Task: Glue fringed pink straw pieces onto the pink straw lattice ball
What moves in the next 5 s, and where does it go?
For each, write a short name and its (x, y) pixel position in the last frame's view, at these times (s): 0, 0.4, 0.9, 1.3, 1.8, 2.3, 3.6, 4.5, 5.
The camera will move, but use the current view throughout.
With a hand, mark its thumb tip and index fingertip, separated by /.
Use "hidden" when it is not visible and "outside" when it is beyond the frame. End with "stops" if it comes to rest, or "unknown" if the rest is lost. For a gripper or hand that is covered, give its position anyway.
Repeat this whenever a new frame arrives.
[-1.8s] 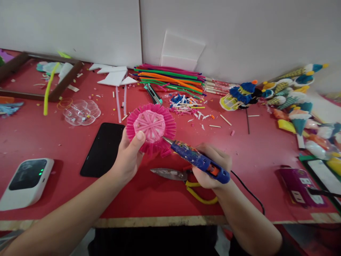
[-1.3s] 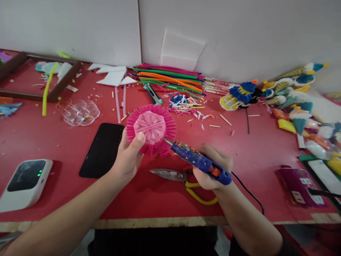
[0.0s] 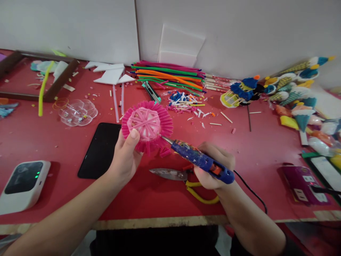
pink fringed straw lattice ball: (147, 126) (146, 126) (144, 125) (143, 124) (141, 123) (142, 124) (140, 125) (158, 133) (159, 133)
blue hot glue gun: (200, 159) (200, 159) (200, 158) (200, 158) (200, 157) (201, 154) (201, 140) stops
left hand: (137, 127)/(137, 120) (136, 127)/(136, 123) (135, 124)/(136, 124) (132, 122)/(135, 123) (130, 121)/(133, 121) (130, 124)/(133, 122) (130, 122)/(134, 119) (153, 136)/(148, 124) (157, 137)/(148, 127)
right hand: (196, 164)/(199, 162) (197, 163)/(200, 163) (196, 162)/(200, 163) (197, 161)/(201, 164) (196, 160)/(197, 159) (198, 158)/(198, 157) (170, 151)/(160, 155) (183, 149)/(179, 149) (180, 151)/(175, 152)

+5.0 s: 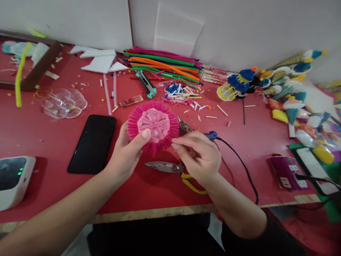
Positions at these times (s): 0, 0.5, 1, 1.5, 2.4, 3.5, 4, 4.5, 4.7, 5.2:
pink fringed straw lattice ball: (153, 126) (154, 126) (153, 126) (153, 126) (153, 126) (156, 129) (158, 130) (159, 132) stops
left hand: (151, 129)/(141, 119) (149, 129)/(142, 121) (149, 130)/(142, 119) (149, 129)/(142, 119) (149, 130)/(142, 119) (149, 136)/(143, 121) (151, 137)/(146, 121) (155, 140)/(147, 120) stops
right hand: (175, 144)/(170, 145) (177, 144)/(170, 145) (182, 142)/(176, 143) (177, 143)/(172, 145) (171, 146)/(181, 146) (173, 149)/(176, 157) (170, 150)/(167, 155) (173, 149)/(168, 150) (173, 149)/(169, 152) (172, 149)/(172, 154)

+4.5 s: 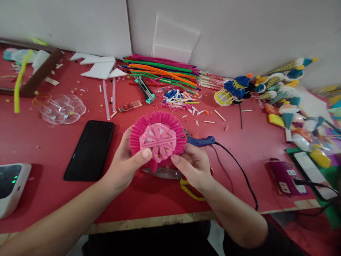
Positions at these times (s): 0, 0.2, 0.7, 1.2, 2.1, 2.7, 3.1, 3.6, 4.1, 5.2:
pink fringed straw lattice ball: (158, 139) (158, 139) (159, 140) (159, 139) (142, 127) (142, 125) (148, 130) (152, 132) (153, 133) (151, 131)
blue hot glue gun: (198, 140) (198, 140) (198, 140) (198, 140) (193, 142) (211, 153) (201, 158) stops
left hand: (153, 148)/(146, 126) (153, 148)/(145, 126) (153, 150)/(146, 125) (154, 149)/(148, 127) (127, 121)/(131, 115) (135, 125)/(135, 125) (146, 132)/(141, 124) (148, 133)/(146, 125) (151, 135)/(147, 125) (148, 133)/(142, 128)
right hand: (171, 156)/(167, 156) (171, 156)/(167, 158) (170, 156)/(170, 160) (171, 157)/(170, 157) (207, 149)/(197, 134) (197, 150)/(197, 148) (194, 158)/(192, 154) (195, 157)/(196, 157) (195, 157)/(198, 158) (196, 156)/(201, 158)

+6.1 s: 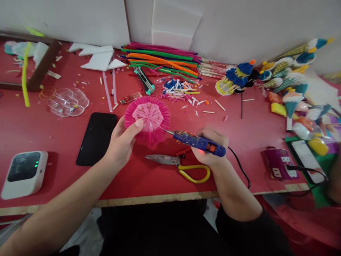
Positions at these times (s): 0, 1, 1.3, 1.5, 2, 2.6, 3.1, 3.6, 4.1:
pink fringed straw lattice ball: (148, 120) (138, 114) (138, 114) (140, 116) (146, 120) (153, 126) stops
blue hot glue gun: (198, 142) (192, 127) stops
short pink straw piece: hidden hidden hidden hidden (170, 148) (175, 138) (171, 135) stops
left hand: (143, 121)/(138, 114) (127, 112)/(131, 113) (128, 114)/(131, 113) (130, 116)/(130, 117) (137, 120)/(137, 119) (148, 125)/(148, 121) (151, 128)/(150, 119) stops
right hand: (193, 143)/(198, 146) (160, 144)/(156, 142) (162, 144)/(158, 145) (166, 143)/(158, 144) (179, 144)/(164, 144) (182, 138)/(172, 137) (180, 138)/(171, 138) stops

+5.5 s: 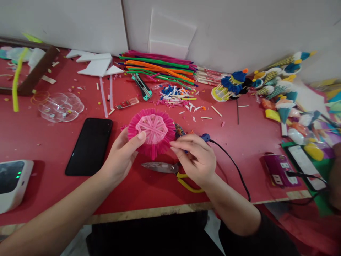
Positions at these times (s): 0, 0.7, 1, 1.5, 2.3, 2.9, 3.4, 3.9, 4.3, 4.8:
right hand: (175, 146)/(169, 147) (179, 146)/(170, 146) (180, 145)/(173, 145) (178, 146)/(169, 147) (179, 146)/(171, 147) (174, 148)/(173, 143) (178, 145)/(176, 149) (178, 147)/(178, 152) stops

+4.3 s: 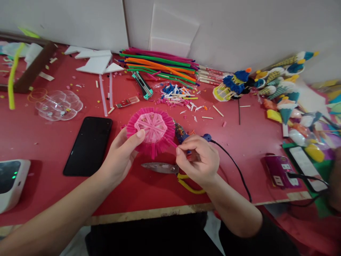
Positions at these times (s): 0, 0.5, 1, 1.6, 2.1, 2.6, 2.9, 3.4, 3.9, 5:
pink fringed straw lattice ball: (151, 131) (152, 131) (153, 132) (152, 132) (153, 132) (151, 130) (156, 132) (159, 138) (160, 139) (157, 135)
short pink straw piece: (172, 144) (172, 143) (171, 143) (170, 143) (169, 144) (171, 144) (177, 150) (182, 161) hidden hidden
left hand: (147, 129)/(144, 130) (147, 130)/(144, 130) (148, 132)/(146, 127) (148, 132)/(145, 129) (148, 132)/(145, 127) (144, 131)/(143, 126) (150, 145)/(143, 124) (154, 159)/(145, 119) (156, 160)/(146, 117) (152, 142)/(149, 126)
right hand: (179, 149)/(179, 154) (178, 149)/(179, 153) (176, 148)/(175, 152) (175, 147)/(175, 152) (175, 147)/(174, 152) (175, 154)/(176, 149) (170, 159)/(177, 153) (171, 166)/(181, 161) (172, 163)/(179, 160) (191, 139)/(186, 141)

